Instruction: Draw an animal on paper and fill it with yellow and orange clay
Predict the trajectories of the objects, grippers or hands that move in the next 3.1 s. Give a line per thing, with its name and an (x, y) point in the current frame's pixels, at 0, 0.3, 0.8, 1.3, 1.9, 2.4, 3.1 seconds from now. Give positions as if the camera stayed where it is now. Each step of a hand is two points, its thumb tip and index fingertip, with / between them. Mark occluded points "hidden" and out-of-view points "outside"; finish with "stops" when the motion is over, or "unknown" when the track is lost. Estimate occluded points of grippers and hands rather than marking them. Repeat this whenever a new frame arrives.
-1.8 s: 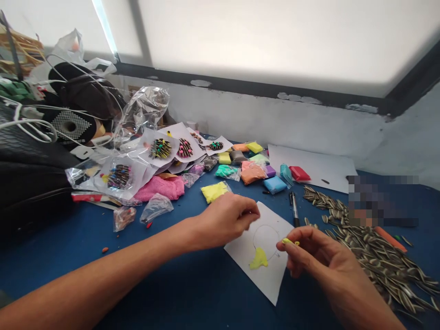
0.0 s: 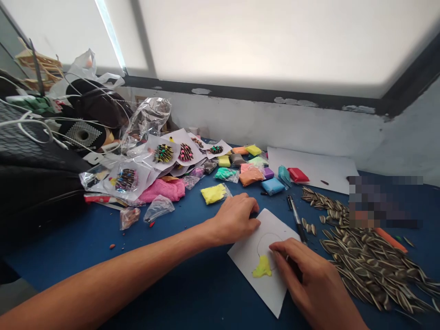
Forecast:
white paper with animal drawing and yellow clay patch: (265, 259) (265, 260) (261, 247) (266, 236) stops
left hand: (256, 220)/(257, 216) (264, 213)/(264, 214) (268, 209)/(277, 214) (270, 201)/(280, 204) (251, 267)/(273, 222) (251, 246)/(267, 220) (241, 220)/(258, 221)
right hand: (273, 252)/(268, 255) (272, 255)/(267, 258) (284, 249)/(271, 249) (283, 258)/(265, 248) (273, 253)/(260, 242) (266, 251)/(255, 239) (261, 254)/(248, 238)

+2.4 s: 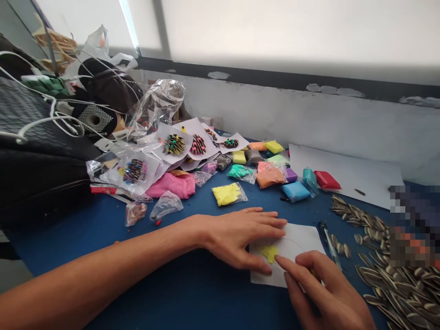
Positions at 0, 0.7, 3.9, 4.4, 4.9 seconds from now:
left hand: (269, 267)/(291, 236) (257, 229)/(277, 233) (262, 280)/(284, 230) stops
right hand: (288, 274)/(275, 257) (281, 277)/(265, 254) (286, 278)/(274, 267) unknown

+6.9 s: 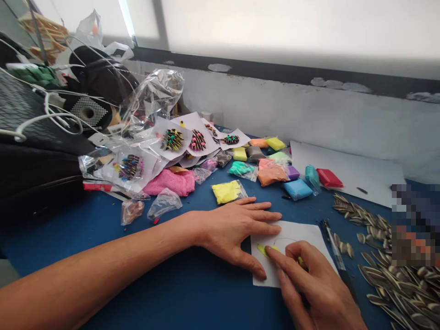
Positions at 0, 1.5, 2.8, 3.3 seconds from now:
small piece of yellow clay: (301, 261) hidden (333, 270) (320, 274)
right hand: (282, 273)/(268, 252) (272, 279)/(255, 252) (302, 280)/(289, 248) (295, 282)/(281, 249)

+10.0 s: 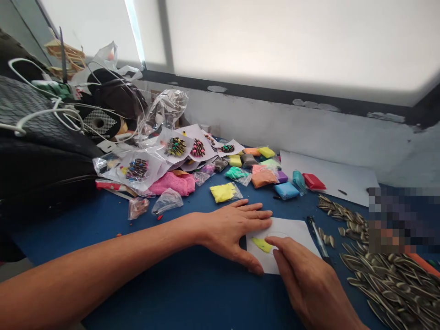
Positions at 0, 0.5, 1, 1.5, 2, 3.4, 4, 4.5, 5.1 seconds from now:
right hand: (278, 252)/(265, 242) (274, 254)/(258, 239) (275, 257)/(259, 244) (273, 256)/(258, 244) (276, 256)/(259, 245) (285, 250)/(269, 235) (280, 255)/(265, 238) (278, 261)/(261, 242) (269, 259)/(255, 246)

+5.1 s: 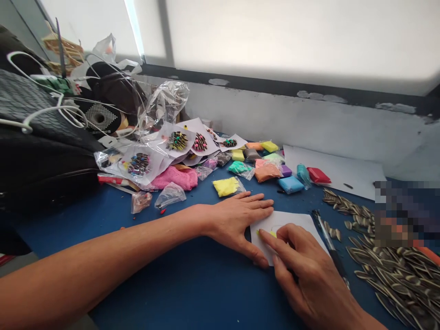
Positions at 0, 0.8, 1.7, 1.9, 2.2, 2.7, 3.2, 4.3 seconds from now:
clear plastic bag of yellow clay: (228, 186) (228, 186) (230, 184) (231, 181) (242, 175) (295, 223) (315, 216) (331, 229)
small piece of yellow clay: hidden (298, 236) (293, 244) hidden hidden hidden hidden hidden
left hand: (267, 267)/(277, 211) (268, 270)/(275, 206) (235, 192)/(236, 176) (231, 187)/(236, 175) (240, 180)/(252, 165) (289, 227)/(318, 212) (304, 236)/(319, 217) (319, 242)/(304, 255)
right hand: (274, 252)/(259, 239) (290, 239)/(280, 219) (293, 246)/(292, 246) (301, 237)/(298, 244) (308, 231)/(301, 235) (307, 234)/(304, 261) (320, 244)/(310, 248) (323, 250)/(321, 273)

